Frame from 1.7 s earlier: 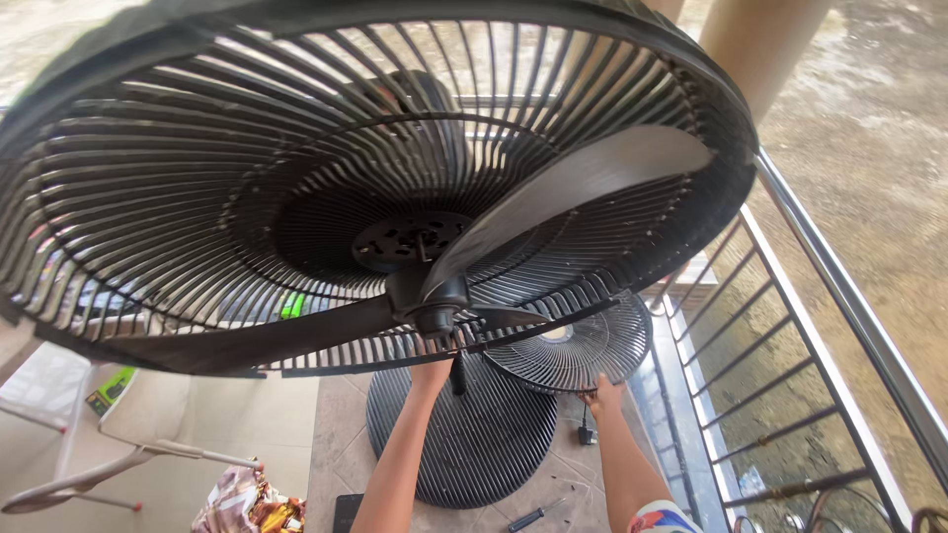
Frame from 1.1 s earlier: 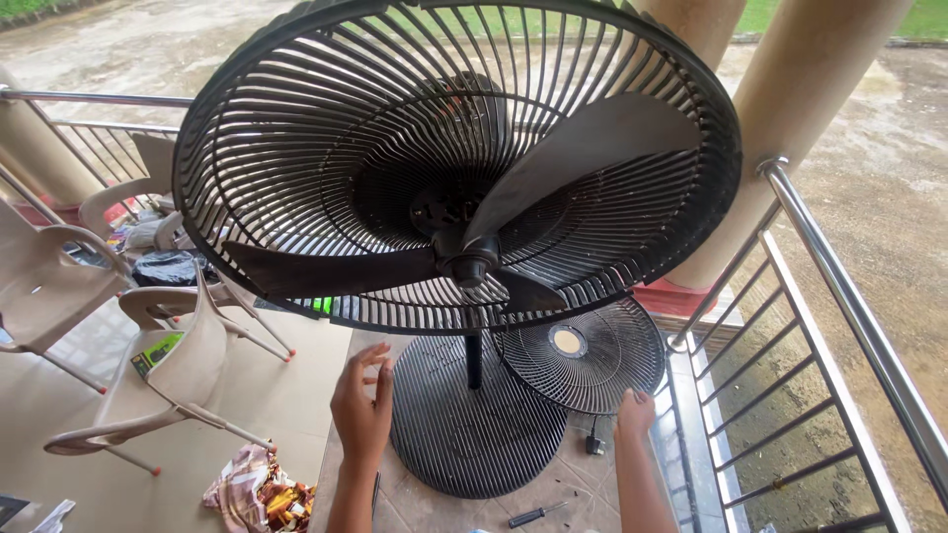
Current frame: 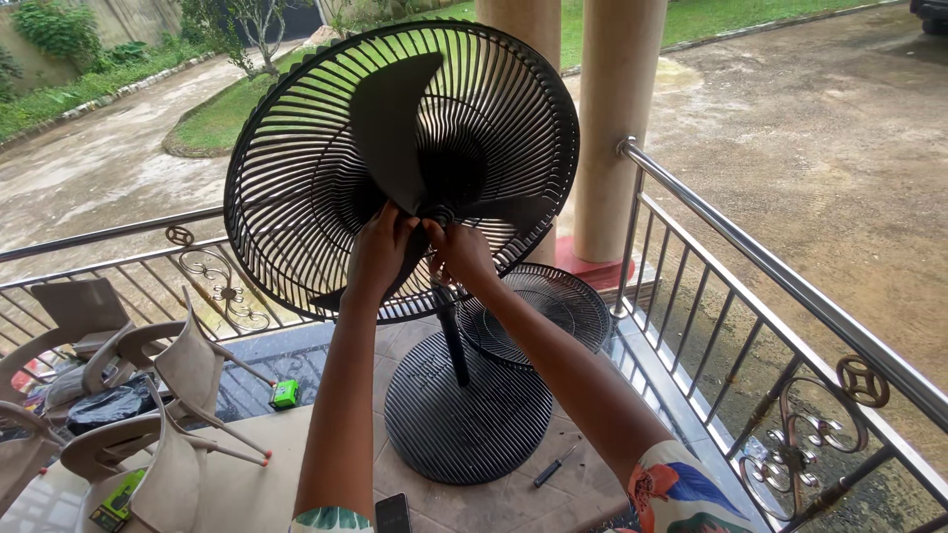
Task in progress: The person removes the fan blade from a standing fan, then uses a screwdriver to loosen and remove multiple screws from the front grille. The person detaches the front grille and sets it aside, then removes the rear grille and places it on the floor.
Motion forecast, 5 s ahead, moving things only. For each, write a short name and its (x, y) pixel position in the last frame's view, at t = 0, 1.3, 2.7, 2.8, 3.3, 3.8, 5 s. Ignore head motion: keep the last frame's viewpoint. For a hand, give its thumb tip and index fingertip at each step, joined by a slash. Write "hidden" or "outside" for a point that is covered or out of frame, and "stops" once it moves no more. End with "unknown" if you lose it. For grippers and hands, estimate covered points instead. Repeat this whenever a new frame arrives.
small round black blade cap nut: (437, 218) (445, 219) (454, 212) (457, 212) (443, 215) stops
left hand: (413, 218)/(405, 205) (425, 211)/(412, 213) (440, 194)/(432, 219) (438, 195)/(429, 216) (431, 194)/(421, 216) (432, 194)/(420, 215) (436, 195)/(427, 208)
right hand: (427, 223)/(440, 253) (443, 213)/(426, 252) (464, 208)/(446, 247) (467, 212)/(449, 255) (428, 226)/(455, 230) (424, 238)/(458, 219) (426, 227)/(456, 211)

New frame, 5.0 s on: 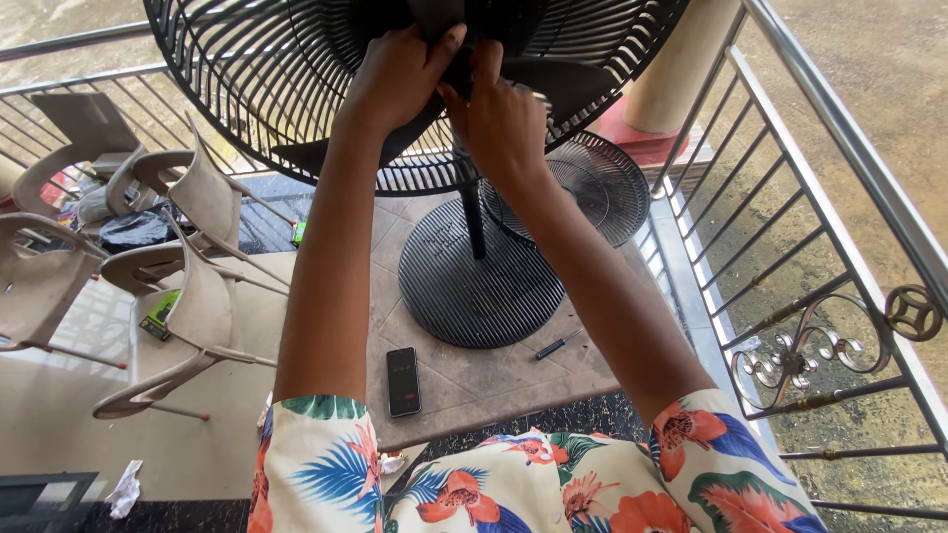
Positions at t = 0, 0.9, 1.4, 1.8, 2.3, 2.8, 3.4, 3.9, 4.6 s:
black three-blade fan propeller: (452, 52) (450, 59) (453, 55) (447, 58) (450, 69) (459, 87) (528, 261) (557, 271) (598, 188)
small round black blade cap nut: (465, 67) (466, 68) (469, 63) (447, 102) (426, 149) (479, 178) hidden hidden hidden
left hand: (458, 32)/(446, 53) (450, 34)/(434, 62) (450, 39)/(435, 51) (451, 50)/(434, 59) (445, 59)/(434, 44) (462, 89)/(430, 66) (534, 288)/(537, 252) (548, 310)/(566, 274) (426, 307)/(448, 299)
right hand: (442, 81)/(483, 61) (468, 86)/(453, 93) (463, 75)/(476, 101) (440, 98)/(449, 103) (458, 136)/(440, 123) (522, 166)/(512, 156) (596, 349)/(599, 280) (684, 324)/(677, 325) (660, 232)/(648, 226)

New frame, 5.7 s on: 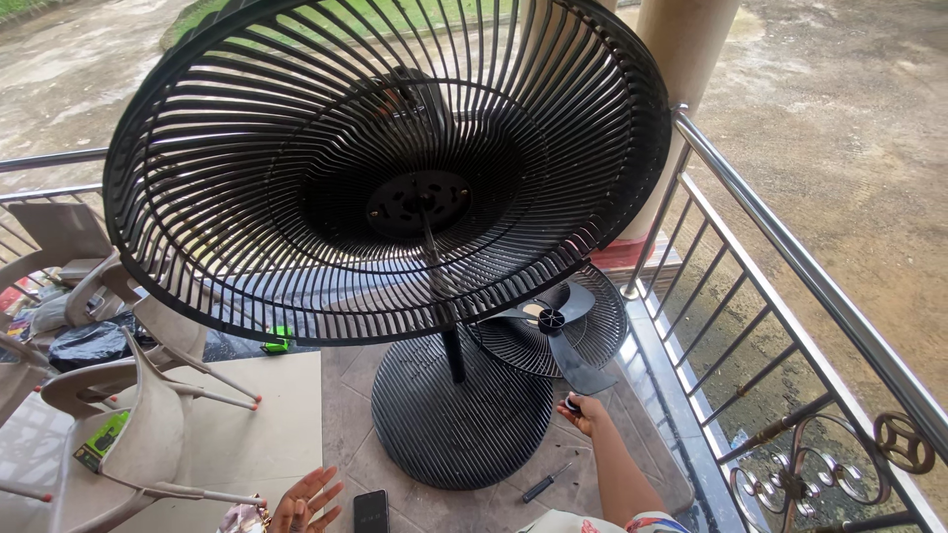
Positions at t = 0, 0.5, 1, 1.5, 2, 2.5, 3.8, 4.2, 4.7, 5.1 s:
small round black blade cap nut: (572, 401) (623, 468) (602, 474) (589, 466) stops
black-handled screwdriver: (542, 486) (542, 486) (542, 486) (542, 486) (542, 486) (542, 486) (542, 486) (536, 485) (555, 480) (591, 420)
left hand: (309, 481)/(325, 459) (310, 465)/(326, 445) (315, 464)/(331, 441) (315, 441)/(327, 416) outside/(171, 521) (148, 452)/(129, 449) (174, 439)/(162, 429) (183, 457)/(166, 447) (175, 478)/(164, 468) (444, 295)/(422, 256)
right hand: (566, 387)/(559, 395) (616, 452)/(624, 453) (602, 468)/(611, 454) (609, 457)/(613, 449) (647, 427)/(643, 414) (658, 327)/(649, 319) (545, 499)/(539, 462) (511, 502)/(519, 484) (538, 472)/(544, 470) (580, 440)/(605, 414)

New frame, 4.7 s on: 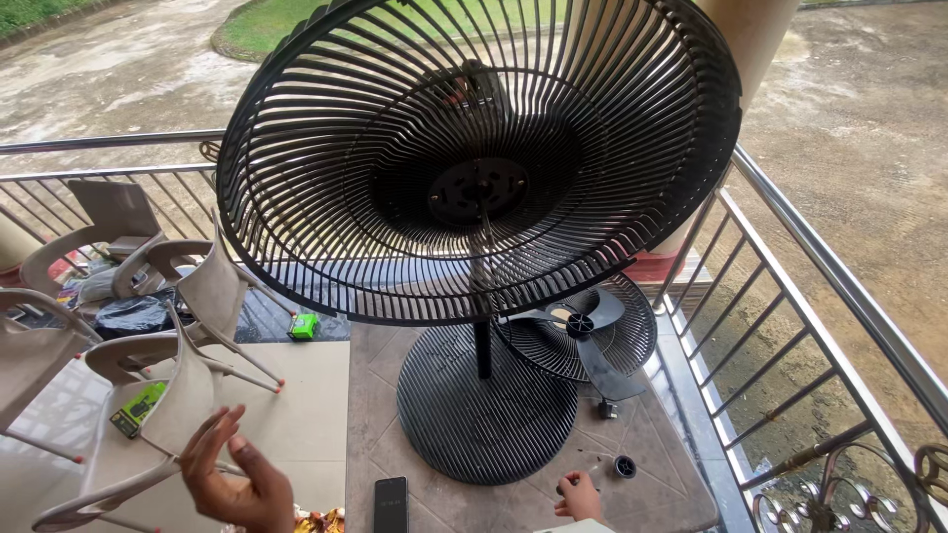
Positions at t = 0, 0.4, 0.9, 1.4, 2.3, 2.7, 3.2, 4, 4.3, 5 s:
black-handled screwdriver: (575, 480) (617, 421) (619, 408) (623, 367) (655, 253) (651, 239) (653, 244) (617, 270) (620, 284) (551, 232)
left hand: (235, 431)/(226, 421) (491, 279)/(475, 240) (473, 233)/(473, 214) (496, 230)/(479, 226) (485, 217)/(506, 235) (511, 209)/(499, 239) (503, 211)/(513, 231) (470, 230)/(473, 215) (279, 273)/(221, 244) (391, 270)/(344, 258)
right hand: (557, 471)/(562, 470) (604, 440)/(630, 417) (614, 418)/(608, 418) (616, 360)/(614, 359) (641, 240)/(645, 241) (637, 226)/(641, 229) (637, 231)/(641, 234) (613, 283)/(625, 255) (613, 289)/(620, 262) (527, 236)/(536, 215)

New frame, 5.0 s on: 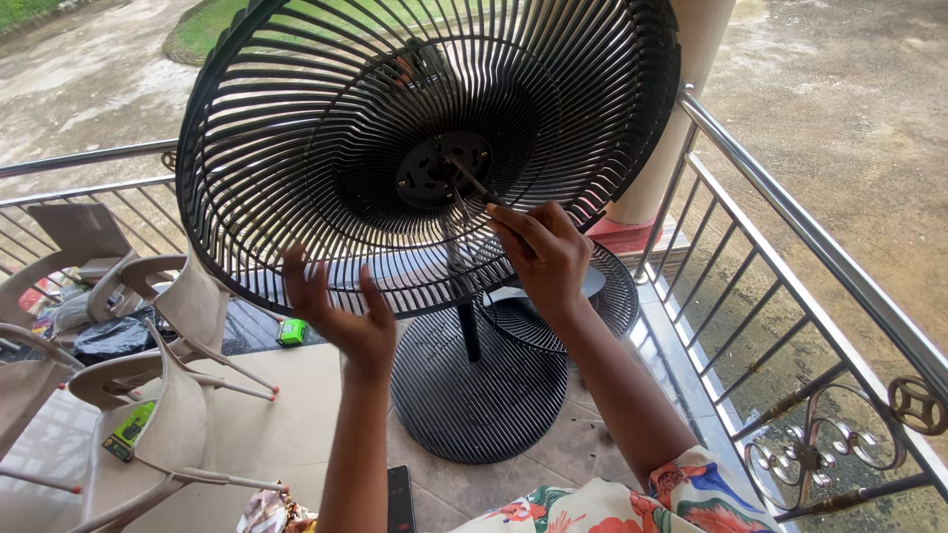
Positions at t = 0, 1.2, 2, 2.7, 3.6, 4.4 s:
black-handled screwdriver: (495, 210) (468, 200) (462, 181) (451, 183) (459, 179) (456, 175)
left hand: (361, 267)/(311, 259) (453, 219)/(444, 179) (458, 218)/(457, 179) (439, 192)/(445, 166) (442, 154)/(464, 162) (448, 174)/(477, 168)
right hand: (491, 219)/(497, 197) (462, 215)/(473, 187) (464, 202)/(469, 176) (457, 202)/(460, 182) (482, 206)/(465, 181) (459, 210)/(471, 165)

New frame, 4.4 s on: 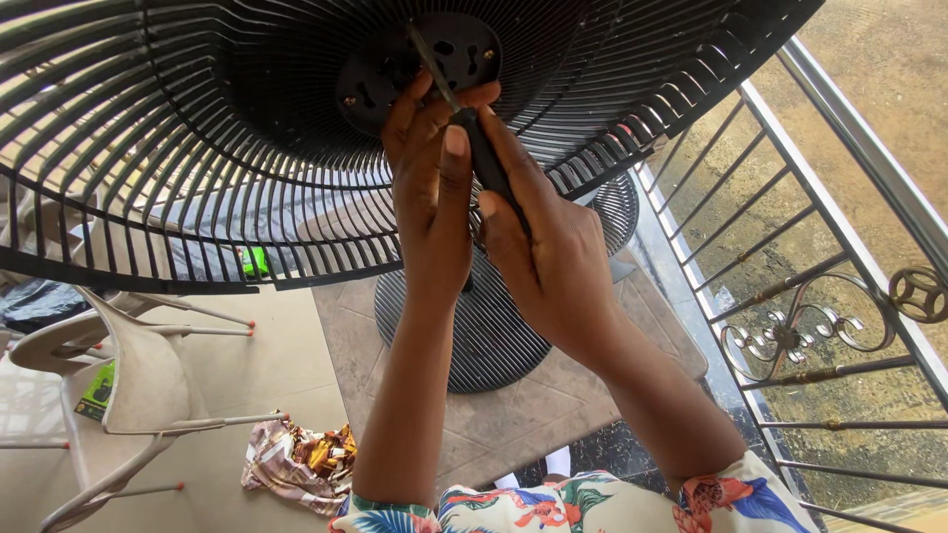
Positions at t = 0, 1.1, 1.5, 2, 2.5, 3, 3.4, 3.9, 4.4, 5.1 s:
black-handled screwdriver: (471, 133) (458, 145) (488, 150) (461, 145) (445, 153) (473, 172) (470, 163) (485, 157) (491, 152) (475, 145)
left hand: (460, 136)/(499, 111) (430, 102)/(475, 100) (451, 93)/(477, 117) (442, 102)/(477, 124) (418, 96)/(465, 123) (431, 113)/(474, 123) (455, 118)/(499, 150) (449, 104)/(462, 180) (454, 118)/(479, 149) (58, 213)/outside
right hand: (482, 196)/(499, 116) (481, 220)/(487, 152) (532, 223)/(490, 154) (482, 215)/(490, 136) (466, 220)/(477, 177) (479, 264)/(519, 142) (477, 216)/(492, 168) (515, 213)/(491, 186) (503, 225)/(529, 130) (490, 221)/(499, 148)

